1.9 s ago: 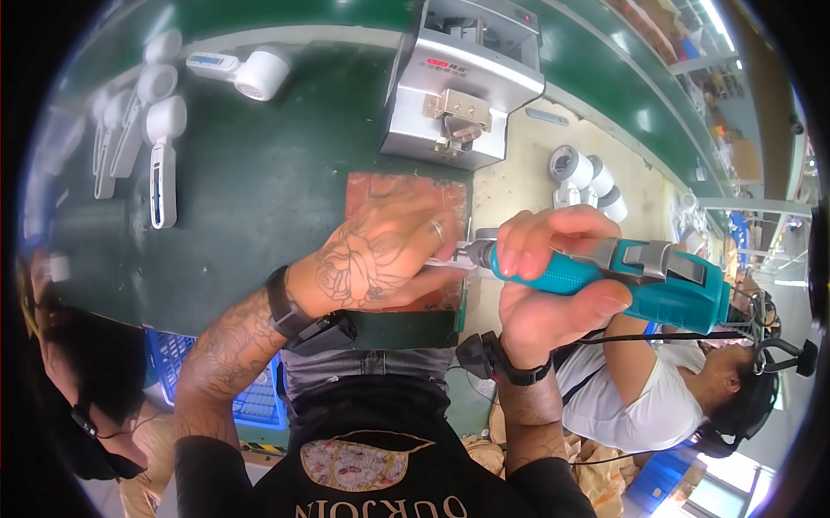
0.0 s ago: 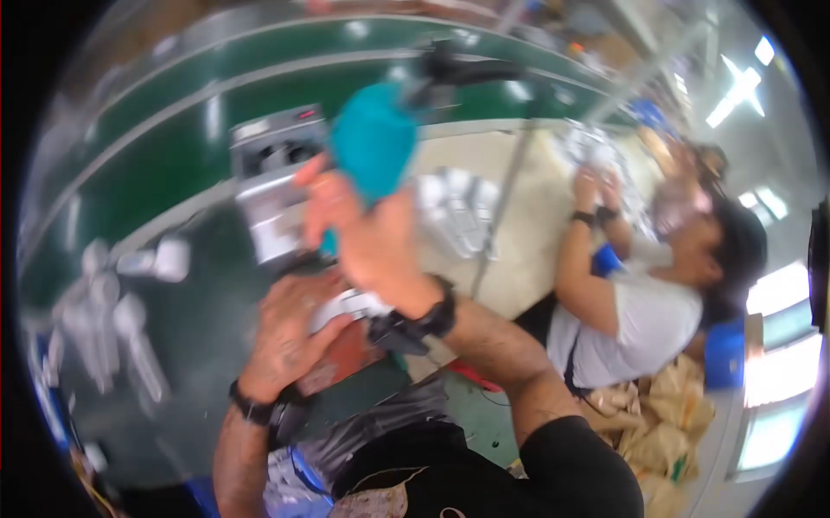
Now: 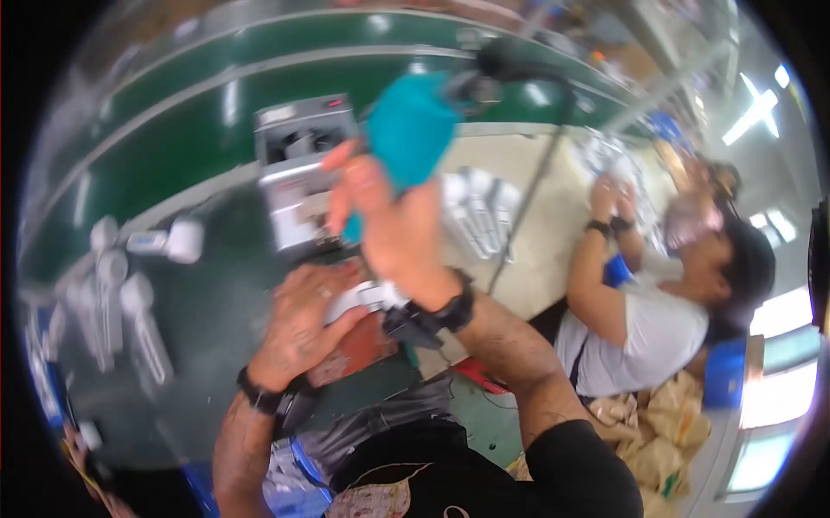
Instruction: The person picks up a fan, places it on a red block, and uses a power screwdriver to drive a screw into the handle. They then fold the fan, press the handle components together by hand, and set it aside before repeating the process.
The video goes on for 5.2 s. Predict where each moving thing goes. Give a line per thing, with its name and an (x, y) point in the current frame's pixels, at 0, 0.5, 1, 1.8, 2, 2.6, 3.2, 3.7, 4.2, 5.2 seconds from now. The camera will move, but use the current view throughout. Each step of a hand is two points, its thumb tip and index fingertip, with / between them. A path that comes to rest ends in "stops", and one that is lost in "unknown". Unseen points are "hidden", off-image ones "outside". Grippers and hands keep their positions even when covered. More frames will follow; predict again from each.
teal power screwdriver: (399, 145) (337, 147) (392, 183) (412, 229) (402, 219) (349, 166) (435, 261) (425, 245) (531, 329) (543, 356)
white folding handheld fan: (366, 298) (346, 306) (360, 303) (358, 303) (357, 305) (349, 306) (356, 306) (348, 300) (364, 363) (116, 395)
left hand: (361, 318)/(355, 285) (356, 321)/(345, 283) (356, 320)/(344, 278) (357, 321)/(348, 279) (356, 323)/(346, 281) (348, 320)/(344, 282) (347, 323)/(348, 288) (348, 317)/(346, 281) (343, 383)/(335, 354) (462, 221)/(429, 216)
right hand: (344, 165)/(328, 176) (297, 152)/(293, 172) (346, 190)/(327, 199) (384, 241)/(369, 242) (372, 227)/(359, 236) (310, 166)/(306, 182) (435, 274)/(382, 253) (401, 271)/(382, 264) (570, 342)/(496, 317) (538, 385)/(490, 353)

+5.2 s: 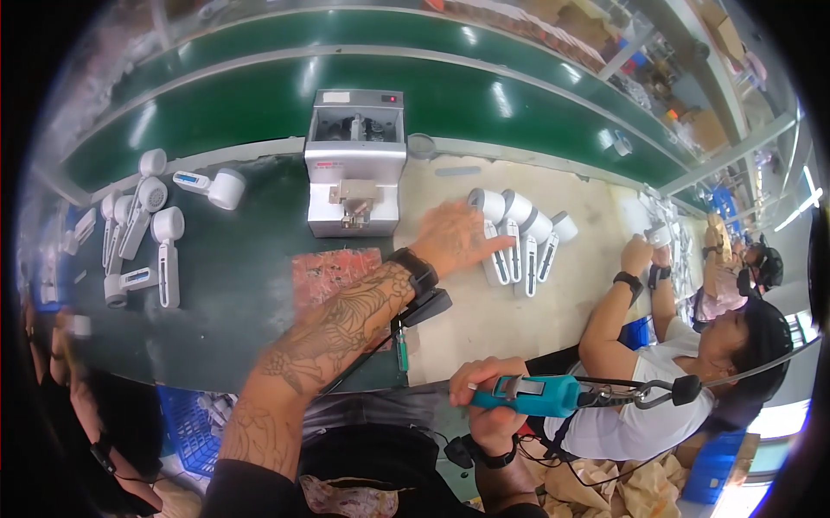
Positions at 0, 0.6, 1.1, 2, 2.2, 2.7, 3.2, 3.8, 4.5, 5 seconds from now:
teal power screwdriver: (525, 394) (516, 317) (506, 322) (463, 278) (466, 278) (463, 281) (425, 152) (432, 198) (437, 216) (440, 180)
white folding handheld fan: (492, 231) (474, 277) (395, 297) (380, 299) (380, 300) (380, 299) (369, 286) (369, 281) (365, 282) (362, 282)
left hand: (504, 245)/(476, 231) (454, 291)/(452, 267) (383, 311)/(384, 289) (385, 316)/(375, 293) (386, 317)/(374, 296) (385, 318)/(385, 290) (370, 304)/(370, 270) (372, 301)/(372, 263) stops
right hand: (507, 418)/(479, 373) (490, 329)/(479, 300) (516, 352)/(461, 294) (476, 299)/(429, 244) (478, 299)/(430, 243) (451, 306)/(423, 245) (398, 139)/(379, 136) (401, 184)/(385, 187) (408, 215)/(401, 221) (410, 156)/(393, 167)

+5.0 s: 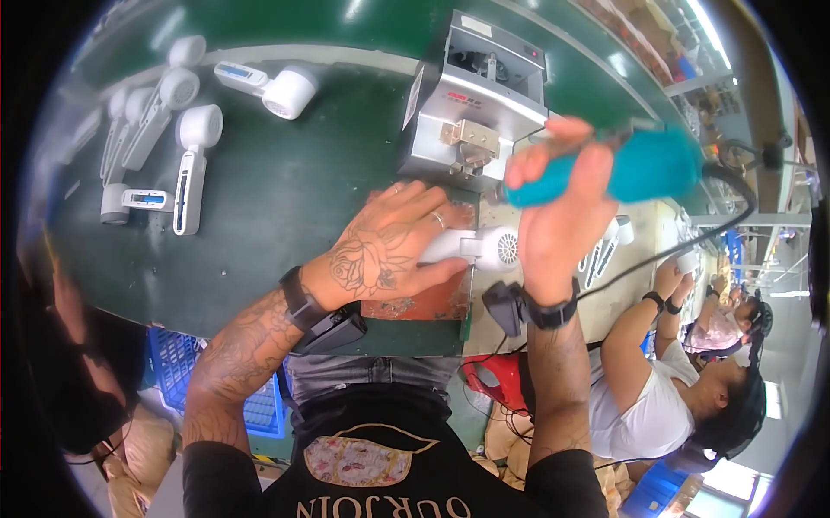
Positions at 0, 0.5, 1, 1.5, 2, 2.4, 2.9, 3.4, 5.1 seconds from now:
teal power screwdriver: (607, 172) (577, 146) (572, 113) (606, 256) (596, 253) (598, 291) (576, 345) (590, 366) (632, 166)
white folding handheld fan: (469, 246) (462, 245) (460, 247) (467, 246) (470, 249) (466, 285) (199, 156) stops
white folding handheld fan: (593, 210) (593, 210) (593, 210) (593, 210) (593, 210) (593, 210) (593, 210) (593, 210) (472, 242)
left hand: (454, 262)/(465, 218) (449, 260)/(462, 220) (447, 260)/(462, 219) (446, 257)/(457, 228) (452, 256)/(467, 218) (447, 292)/(467, 265) (241, 204)/(221, 162) (540, 251)/(540, 229) (458, 261)/(470, 218)
right hand: (594, 137)/(544, 131) (550, 116)/(511, 118) (549, 92)/(514, 101) (610, 270)/(547, 214) (564, 252)/(532, 232) (608, 301)/(558, 267) (600, 371)/(554, 319) (584, 370)/(554, 339) (636, 157)/(573, 123)

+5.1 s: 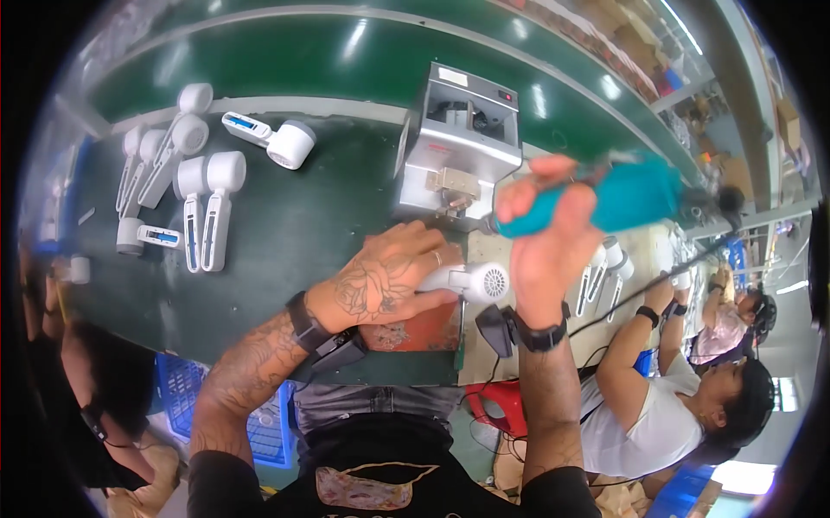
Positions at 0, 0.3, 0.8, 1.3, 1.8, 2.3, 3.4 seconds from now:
teal power screwdriver: (590, 201) (541, 163) (569, 239) (556, 239) (571, 187) (570, 215) (563, 283)
right hand: (588, 193)/(538, 166) (516, 146)/(490, 147) (551, 241)/(516, 212) (530, 238)/(506, 231) (553, 167)/(513, 160) (543, 199)/(503, 196) (543, 281)/(523, 274)

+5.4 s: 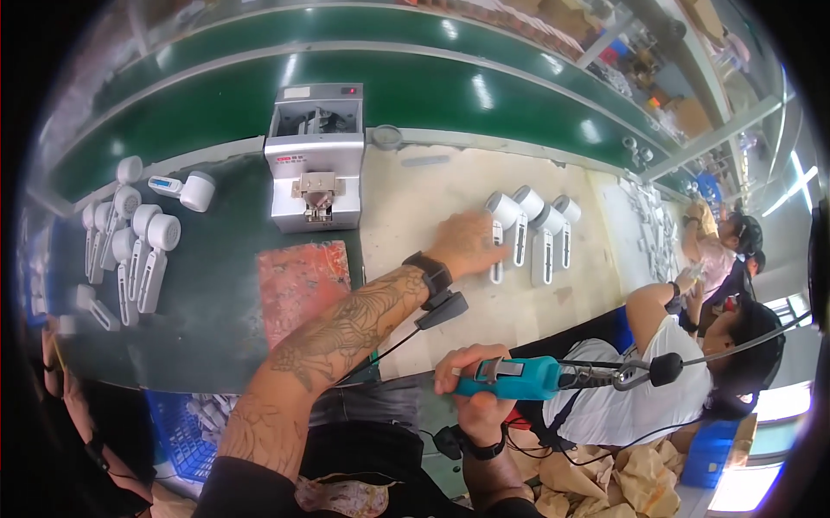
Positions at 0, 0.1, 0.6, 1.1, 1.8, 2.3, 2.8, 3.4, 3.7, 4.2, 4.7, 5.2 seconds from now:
teal power screwdriver: (508, 378) (501, 367) (480, 325) (356, 131) (382, 195) (387, 197) (388, 156) (351, 144) (396, 231) (395, 237) (398, 227) (467, 362)
white folding handheld fan: (499, 229) (484, 221) (341, 275) (317, 265) (318, 267) (315, 262) (315, 264) (306, 269) (310, 264) (311, 266) (307, 264) (288, 331)
left hand: (510, 252)/(483, 232) (486, 242)/(467, 223) (345, 283)/(344, 268) (340, 293)/(339, 258) (341, 295)/(339, 261) (343, 289)/(341, 247) (336, 293)/(338, 257) (333, 290)/(337, 256) (331, 285)/(337, 251) (333, 288)/(339, 256) (329, 284)/(337, 253) (306, 333)/(309, 310)
right hand: (485, 404)/(462, 357) (482, 394)/(460, 347) (475, 344)/(436, 308) (324, 126)/(327, 135) (344, 202)/(350, 192) (354, 202)/(356, 207) (340, 157)/(341, 156) (319, 145)/(321, 157) (367, 241)/(363, 217) (360, 245)/(359, 230) (358, 242)/(360, 238) (497, 378)/(439, 336)

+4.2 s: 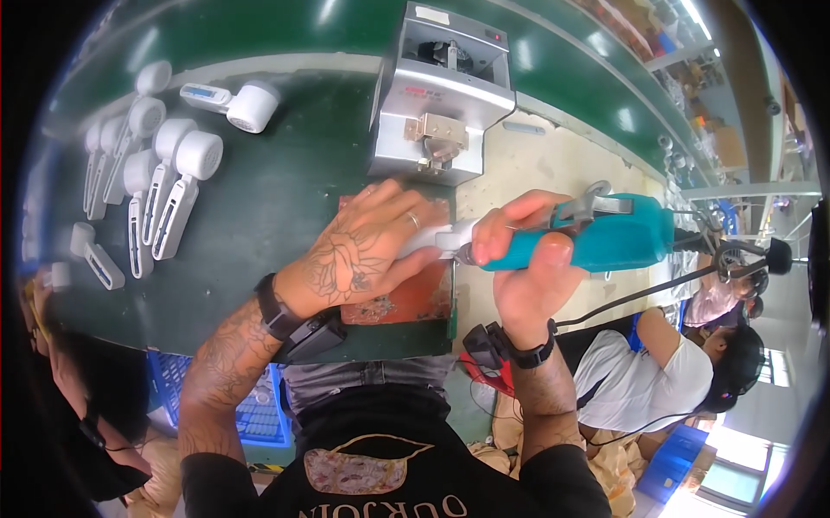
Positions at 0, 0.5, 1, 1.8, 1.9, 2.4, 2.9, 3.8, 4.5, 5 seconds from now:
teal power screwdriver: (581, 240) (572, 224) (604, 369) (559, 334) (564, 334) (576, 353) (587, 377) (518, 256) (595, 259) (595, 247)
white folding handheld fan: (445, 238) (448, 237) (423, 325) (138, 218) (123, 194) stops
white folding handheld fan: (599, 216) (599, 216) (599, 216) (599, 216) (599, 216) (599, 216) (598, 211) (460, 249) (454, 260) (454, 261)
left hand: (428, 253)/(442, 217) (423, 247)/(438, 213) (386, 301)/(403, 279) (209, 179)/(159, 143) (197, 180)/(150, 146) (286, 199)/(262, 126) (600, 226)/(587, 204) (433, 264)/(441, 238) (442, 275)/(447, 240) (446, 276)/(439, 251)
right hand: (562, 246)/(510, 207) (539, 232)/(506, 215) (632, 388)/(576, 339) (589, 362)/(531, 306) (588, 362)/(535, 306) (558, 378)/(529, 330) (569, 405)/(544, 351) (496, 265)/(493, 251) (602, 283)/(533, 211) (601, 268)/(531, 198)

